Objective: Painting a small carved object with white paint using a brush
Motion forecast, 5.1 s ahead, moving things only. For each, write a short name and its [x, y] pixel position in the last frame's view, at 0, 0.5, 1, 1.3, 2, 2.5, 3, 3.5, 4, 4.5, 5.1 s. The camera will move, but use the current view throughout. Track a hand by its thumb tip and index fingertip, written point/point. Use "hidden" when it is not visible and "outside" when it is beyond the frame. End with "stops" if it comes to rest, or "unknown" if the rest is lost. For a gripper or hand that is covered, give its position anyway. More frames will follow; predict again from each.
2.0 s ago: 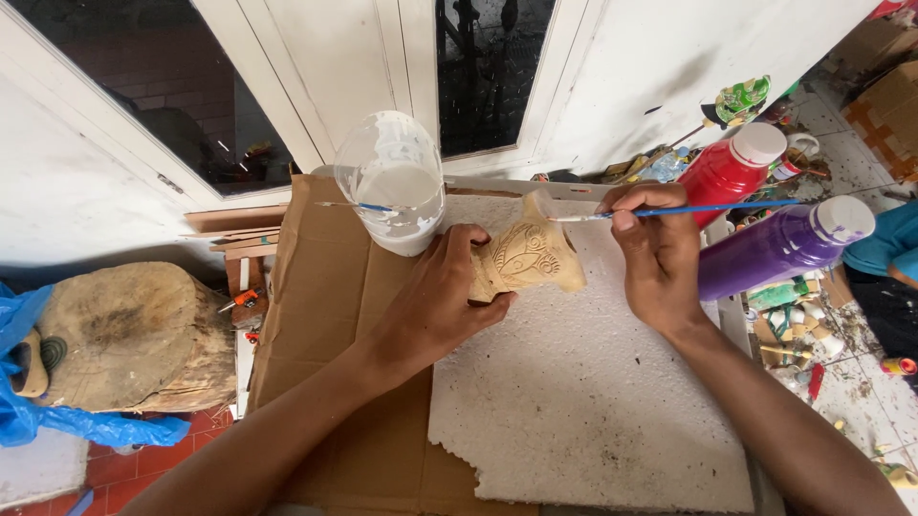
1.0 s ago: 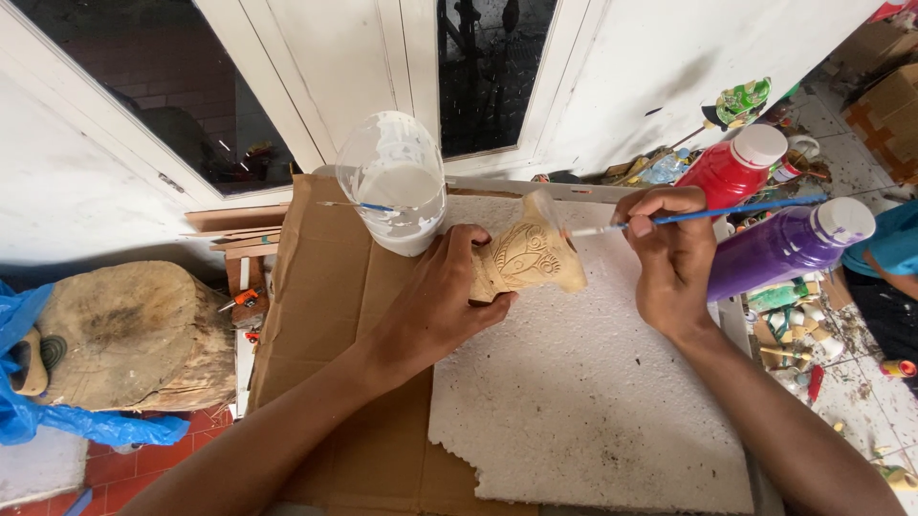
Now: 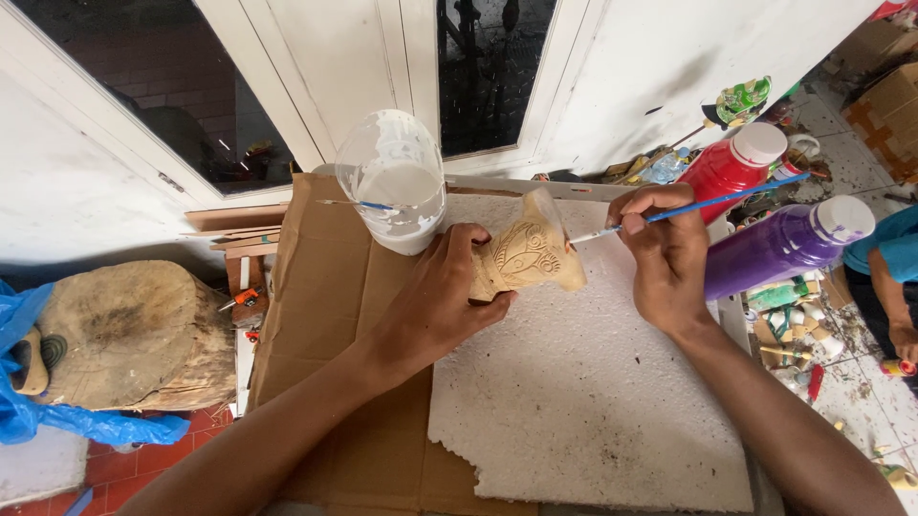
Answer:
long blue paintbrush: [688, 209] [689, 213] [660, 213] [695, 209] [678, 213] [683, 212] [688, 210] [695, 210] [665, 223] [689, 206] [688, 214]
right hand: [632, 212]/[633, 210] [631, 213]/[629, 214] [610, 205]/[607, 206] [644, 210]/[644, 212] [623, 209]/[623, 207] [630, 211]/[628, 212] [632, 216]/[631, 219] [637, 208]/[630, 207] [613, 208]/[609, 207] [637, 210]/[630, 212] [636, 213]/[629, 214]

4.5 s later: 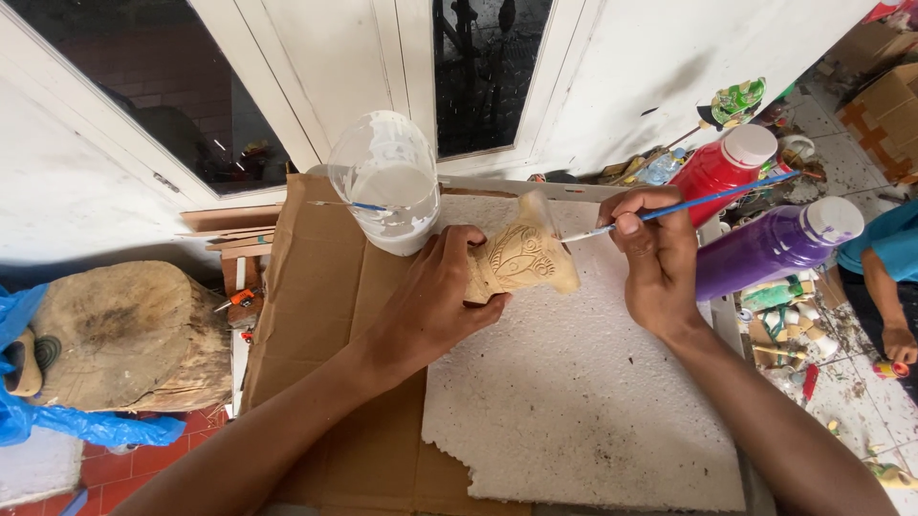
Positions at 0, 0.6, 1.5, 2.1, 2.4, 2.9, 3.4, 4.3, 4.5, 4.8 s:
long blue paintbrush: [680, 206] [679, 215] [688, 227] [463, 114] [394, 118] [377, 131] [578, 114] [690, 193] [683, 199] [682, 196]
right hand: [629, 211]/[622, 212] [628, 213]/[621, 215] [627, 216]/[630, 218] [428, 137]/[408, 137] [404, 135]/[411, 144] [395, 138]/[398, 145] [562, 109]/[558, 101] [641, 197]/[642, 198] [632, 202]/[635, 203] [633, 201]/[634, 202]

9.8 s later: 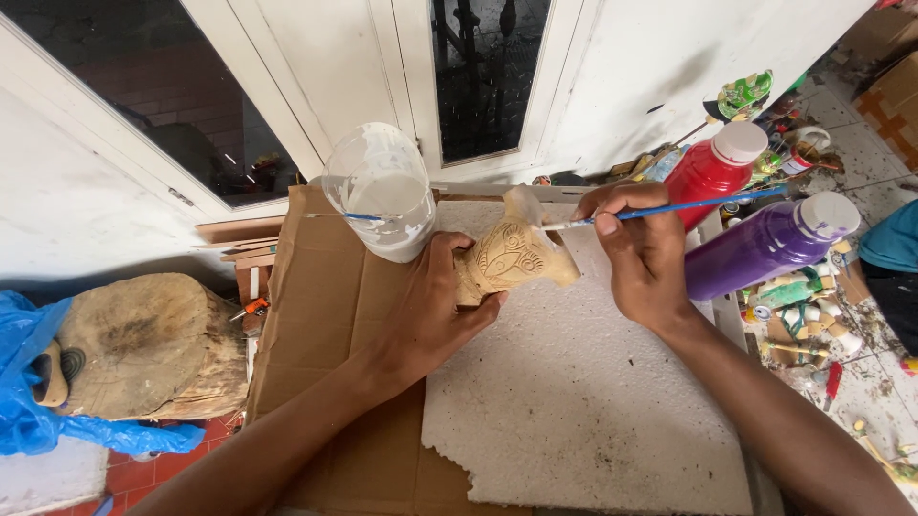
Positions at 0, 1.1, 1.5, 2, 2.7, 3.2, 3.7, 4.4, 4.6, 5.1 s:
long blue paintbrush: [664, 209] [672, 199] [676, 201] [679, 200] [672, 196] [683, 195] [728, 217] [709, 204] [699, 199] [688, 193]
right hand: [606, 211]/[606, 213] [613, 208]/[612, 214] [623, 206]/[624, 209] [625, 205]/[625, 210] [621, 201]/[619, 206] [628, 200]/[629, 204] [666, 207]/[667, 207] [664, 206]/[643, 216] [647, 205]/[630, 220] [641, 195]/[622, 210]

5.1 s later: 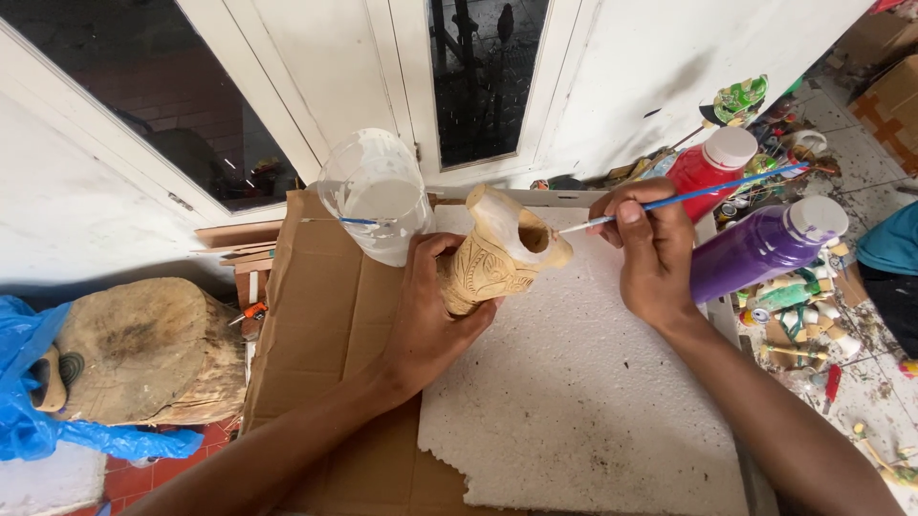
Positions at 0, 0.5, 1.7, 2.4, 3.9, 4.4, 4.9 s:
carved wooden torso figure: [498, 259] [501, 260] [531, 216] [531, 215] [505, 241] [496, 248] [507, 236]
long blue paintbrush: [680, 198] [685, 193] [731, 222] [725, 216] [372, 130] [363, 143] [382, 118]
left hand: [488, 304]/[456, 242] [490, 305]/[461, 240] [523, 257]/[494, 195] stops
right hand: [633, 200]/[615, 215] [641, 194]/[621, 205] [684, 202]/[665, 206] [665, 196]/[646, 208] [384, 138]/[407, 153] [388, 149]/[397, 155] [388, 148]/[403, 147]

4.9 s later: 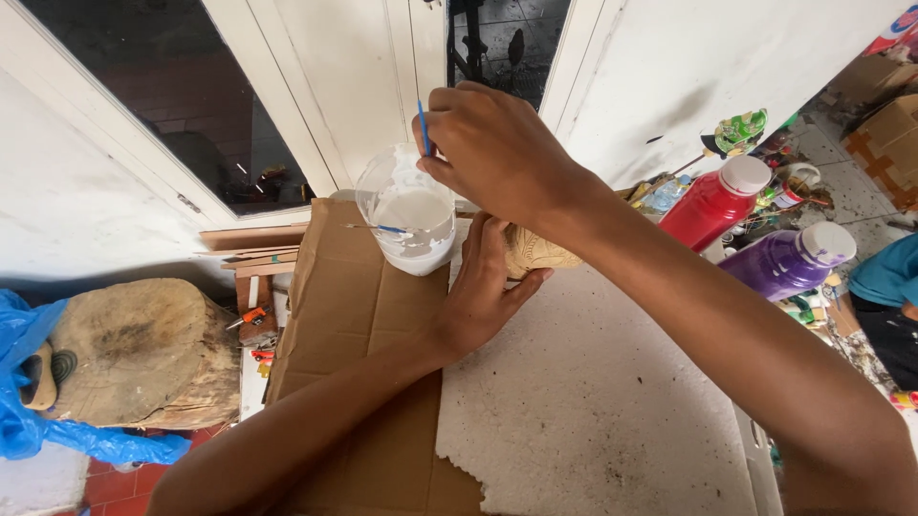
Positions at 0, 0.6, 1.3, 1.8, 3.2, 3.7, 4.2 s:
carved wooden torso figure: [535, 249] [548, 241] [553, 221] stops
long blue paintbrush: [425, 132] [495, 89] [707, 226] [741, 225] [746, 232] [737, 232] [733, 245]
right hand: [428, 161]/[443, 160] [450, 122]/[463, 131] [669, 198]/[679, 199] [696, 206]/[694, 208] [689, 215]/[689, 216] [680, 214]/[680, 216] [671, 222]/[672, 224]

